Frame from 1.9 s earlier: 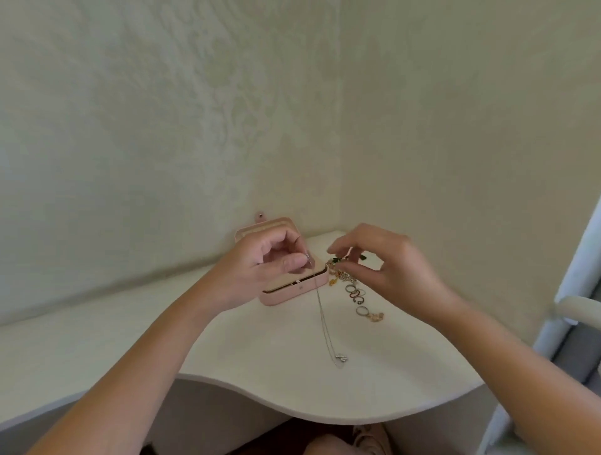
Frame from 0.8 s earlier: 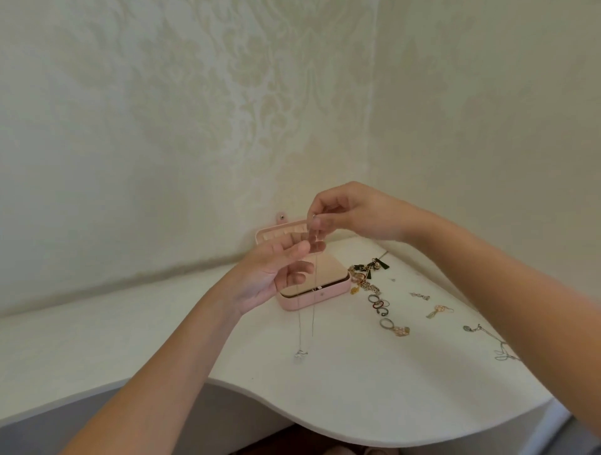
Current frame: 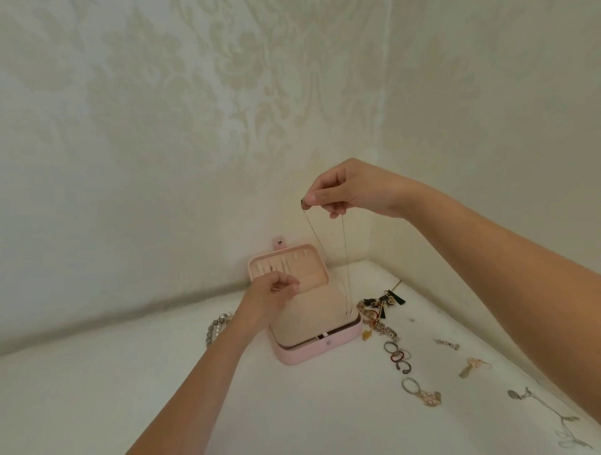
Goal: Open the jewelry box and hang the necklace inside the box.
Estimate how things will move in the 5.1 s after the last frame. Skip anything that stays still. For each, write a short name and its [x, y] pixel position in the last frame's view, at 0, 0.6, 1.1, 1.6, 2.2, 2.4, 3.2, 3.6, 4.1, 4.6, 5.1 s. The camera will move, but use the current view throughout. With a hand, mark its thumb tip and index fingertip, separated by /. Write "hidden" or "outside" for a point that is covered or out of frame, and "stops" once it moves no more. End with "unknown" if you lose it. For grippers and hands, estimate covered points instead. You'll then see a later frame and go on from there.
thin silver necklace with small pendant: [334, 258] [313, 223] [300, 227] [304, 228] [308, 233] [303, 235] [302, 257] [299, 258] stops
left hand: [297, 285]/[299, 284] [304, 276]/[297, 266] [304, 276]/[297, 274] [302, 286]/[296, 288] stops
right hand: [306, 200]/[304, 208] [301, 172]/[297, 177] [293, 179]/[293, 189] [301, 181]/[294, 186] [301, 196]/[298, 196] [301, 200]/[297, 198] [298, 240]/[294, 239] [301, 241]/[298, 241] [300, 242]/[302, 241] [299, 248]/[299, 250] [316, 244]/[312, 242]

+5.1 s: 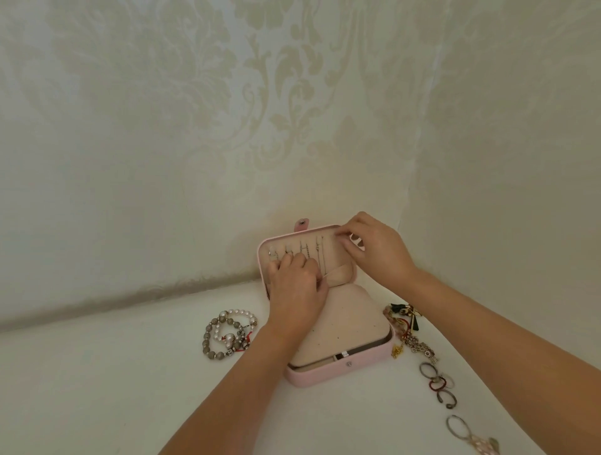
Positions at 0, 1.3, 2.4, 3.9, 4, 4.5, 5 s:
left hand: [321, 282]/[315, 286] [325, 279]/[319, 258] outside/[506, 411] outside outside outside outside
right hand: [340, 236]/[335, 232] [384, 277]/[377, 272] outside/[572, 448] outside outside outside outside

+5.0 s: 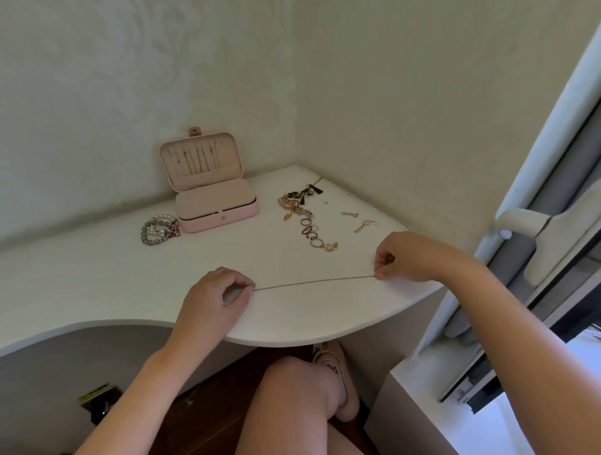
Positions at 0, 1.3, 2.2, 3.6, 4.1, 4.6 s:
thin silver necklace with round gem pendant: [316, 281] [315, 277] [286, 303] [267, 288] [252, 242] [256, 240]
left hand: [248, 289]/[253, 290] [258, 292]/[262, 295] [249, 282]/[238, 271] [234, 271]/[242, 257] [192, 237]/[201, 229] [218, 240]/[243, 225]
right hand: [376, 273]/[378, 275] [379, 248]/[371, 258] [282, 278]/[269, 274] [288, 219]/[303, 249] [312, 222]/[298, 230] [308, 193]/[300, 195]

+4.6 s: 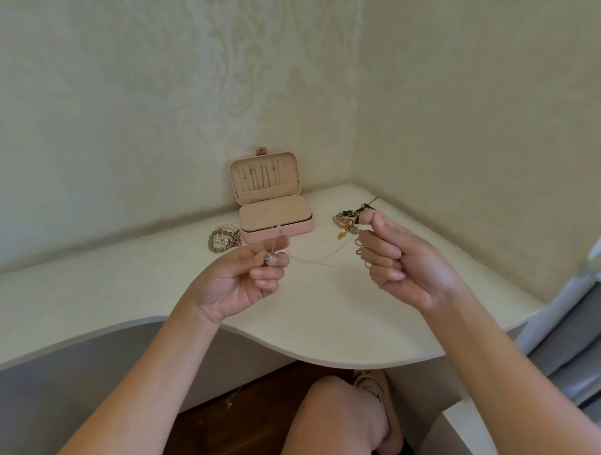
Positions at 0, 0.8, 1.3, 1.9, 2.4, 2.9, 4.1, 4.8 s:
thin silver necklace with round gem pendant: [319, 260] [317, 203] [322, 209] [313, 190] [320, 200] [339, 175] [279, 139] [278, 133]
left hand: [282, 256]/[306, 244] [335, 269]/[333, 244] [301, 227]/[318, 219] [257, 205]/[257, 224] [326, 231]/[335, 221] [300, 198]/[302, 191] [275, 188]/[279, 180] [281, 191]/[286, 179]
right hand: [374, 218]/[367, 221] [289, 128]/[273, 139] [283, 152]/[259, 170] [361, 129]/[350, 140] [308, 139]/[301, 154] [311, 111]/[304, 113] [268, 100]/[265, 99] [270, 92]/[268, 89]

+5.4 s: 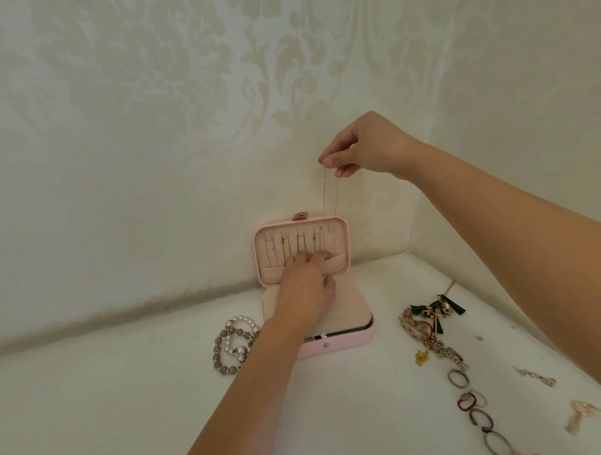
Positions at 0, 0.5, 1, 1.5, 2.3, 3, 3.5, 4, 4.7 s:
thin silver necklace with round gem pendant: [331, 208] [337, 211] [337, 217] [334, 228] [323, 237] [318, 238] [315, 241] [318, 242] [325, 252]
right hand: [326, 164]/[322, 161] [329, 171]/[327, 166] [329, 182]/[326, 177] [324, 207]/[328, 200] [330, 220]/[331, 217] [323, 221]/[332, 212] [324, 231]/[331, 219] [322, 229]/[329, 218] [329, 247]/[332, 233]

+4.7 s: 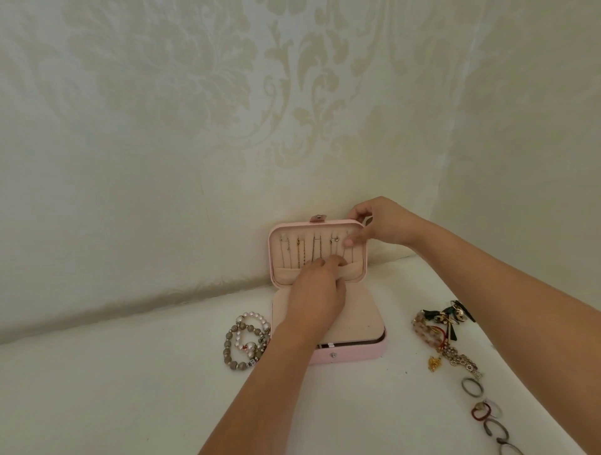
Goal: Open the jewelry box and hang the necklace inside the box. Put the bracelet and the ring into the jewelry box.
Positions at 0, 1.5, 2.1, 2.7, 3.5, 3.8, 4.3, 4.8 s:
pink jewelry box: [326, 292] [330, 305] [346, 336] [357, 341] [350, 363] [363, 391] [361, 409] [362, 405]
thin silver necklace with round gem pendant: [349, 251] [394, 277] [394, 277] hidden hidden hidden hidden hidden
left hand: [340, 273]/[344, 256] [280, 243]/[280, 276] [295, 260]/[308, 255] [307, 256]/[330, 254] [321, 284]/[328, 272] [323, 314]/[314, 315] [238, 326]/[239, 327] [239, 370]/[236, 370]
right hand: [343, 247]/[346, 233] [344, 278]/[367, 225] [393, 394]/[377, 335] [403, 277]/[408, 269] [378, 297]/[391, 314] [383, 320]/[393, 286] [341, 373]/[337, 335] [351, 373]/[341, 338]

